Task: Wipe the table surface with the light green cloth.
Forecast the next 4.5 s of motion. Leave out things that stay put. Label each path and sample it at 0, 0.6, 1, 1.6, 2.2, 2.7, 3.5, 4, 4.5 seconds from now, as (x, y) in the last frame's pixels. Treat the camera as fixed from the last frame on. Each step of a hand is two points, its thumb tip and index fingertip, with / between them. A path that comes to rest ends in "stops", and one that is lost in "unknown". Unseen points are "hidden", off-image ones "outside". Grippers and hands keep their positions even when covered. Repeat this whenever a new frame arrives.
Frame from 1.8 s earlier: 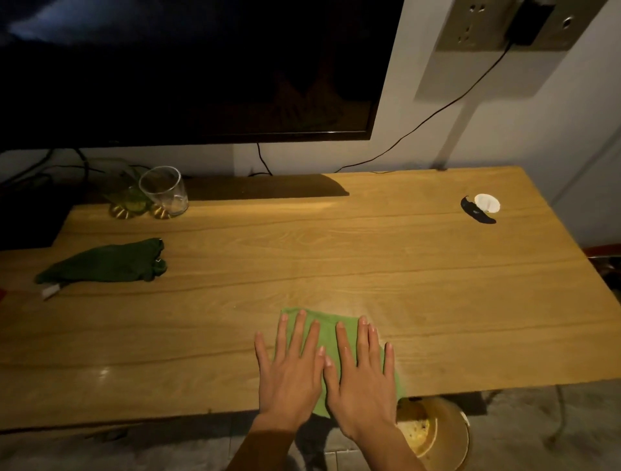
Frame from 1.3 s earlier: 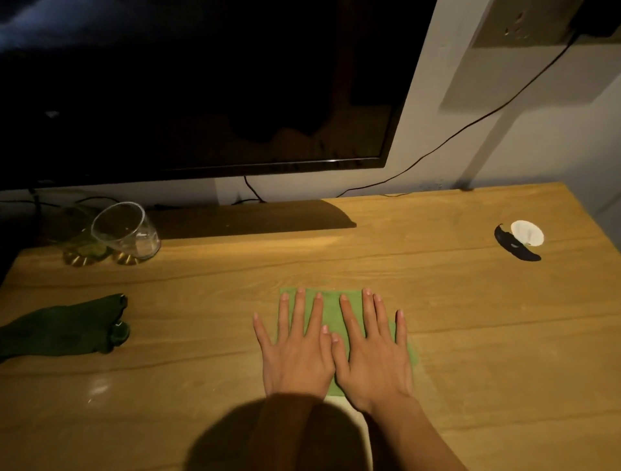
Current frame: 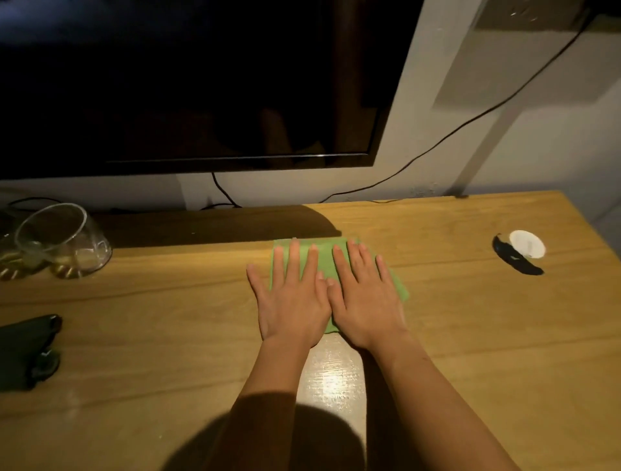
light green cloth: (333, 284) outside outside (389, 291) (381, 228) (411, 315) outside (447, 334) (423, 230)
left hand: (319, 272)/(312, 243) outside outside (377, 279)/(368, 247) (373, 217)/(363, 192) (399, 303)/(385, 269) outside/(455, 450) (434, 322)/(420, 284) (414, 219)/(403, 197)
right hand: (332, 277)/(338, 244) outside outside (390, 284)/(394, 249) (381, 220)/(384, 195) (412, 308)/(410, 271) outside/(491, 458) (450, 329)/(450, 289) (425, 222)/(424, 198)

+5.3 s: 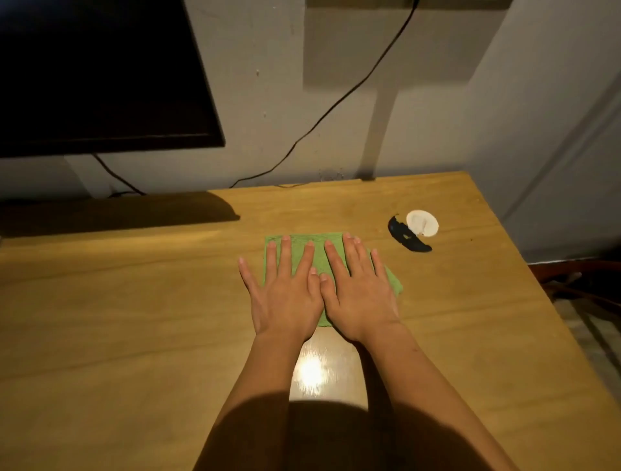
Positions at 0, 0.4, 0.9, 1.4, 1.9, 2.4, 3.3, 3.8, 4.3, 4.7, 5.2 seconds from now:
light green cloth: (327, 279) (366, 459) (381, 452) (368, 252) (362, 205) (371, 256) outside (445, 343) (409, 213) (409, 206) (444, 281)
left hand: (313, 268)/(308, 239) (349, 453)/(337, 393) (362, 435)/(352, 381) (355, 240)/(349, 214) (351, 193)/(344, 174) (359, 247)/(351, 221) outside/(445, 456) (423, 326)/(408, 288) (395, 198)/(387, 177) (395, 194)/(387, 174) (429, 271)/(415, 242)
right hand: (326, 274)/(332, 240) (365, 460)/(368, 394) (381, 448)/(384, 386) (368, 244)/(371, 217) (360, 196)/(364, 175) (372, 250)/(374, 223) outside/(486, 457) (443, 332)/(439, 289) (408, 202)/(407, 180) (407, 196)/(406, 173) (445, 273)/(440, 240)

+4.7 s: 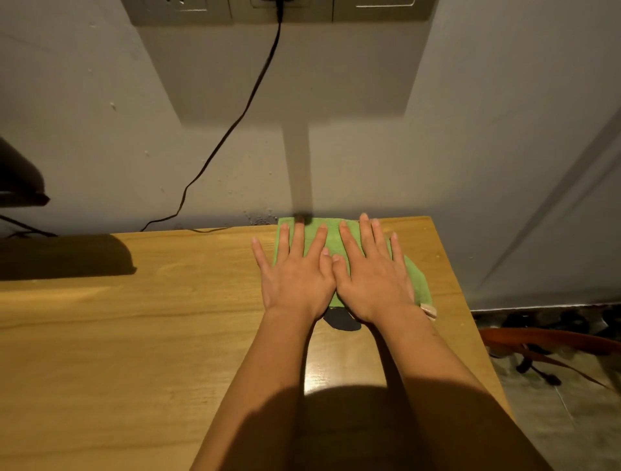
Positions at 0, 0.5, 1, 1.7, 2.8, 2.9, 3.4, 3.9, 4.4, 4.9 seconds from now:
light green cloth: (344, 264) (363, 381) outside (446, 410) (436, 342) (449, 395) outside hidden hidden hidden
left hand: (324, 249)/(321, 221) (338, 369)/(333, 321) outside (419, 392)/(406, 338) (425, 328)/(412, 288) (441, 381)/(425, 331) outside unknown
right hand: (339, 253)/(346, 221) (359, 375)/(366, 321) outside (445, 399)/(444, 337) (443, 337)/(442, 292) (460, 391)/(457, 335) outside unknown

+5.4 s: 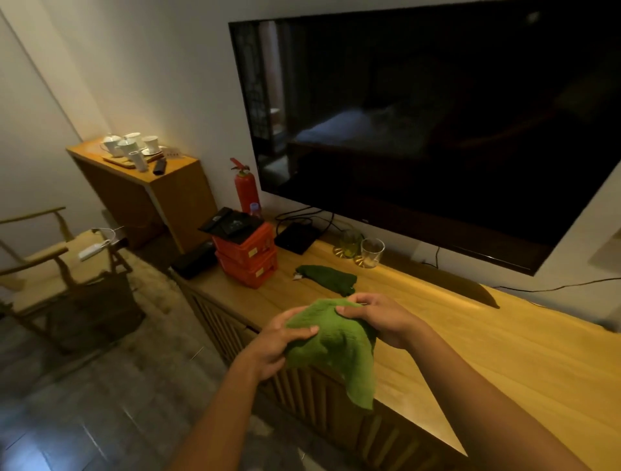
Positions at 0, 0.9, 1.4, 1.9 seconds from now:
light green cloth: (332, 343) (319, 323) (306, 318) (307, 312)
left hand: (320, 335)/(318, 313) (304, 314)/(301, 286) (285, 302)/(288, 282) (310, 302)/(313, 283)
right hand: (336, 310)/(338, 315) (336, 311)/(335, 311) (325, 305)/(326, 307) (366, 315)/(374, 322)

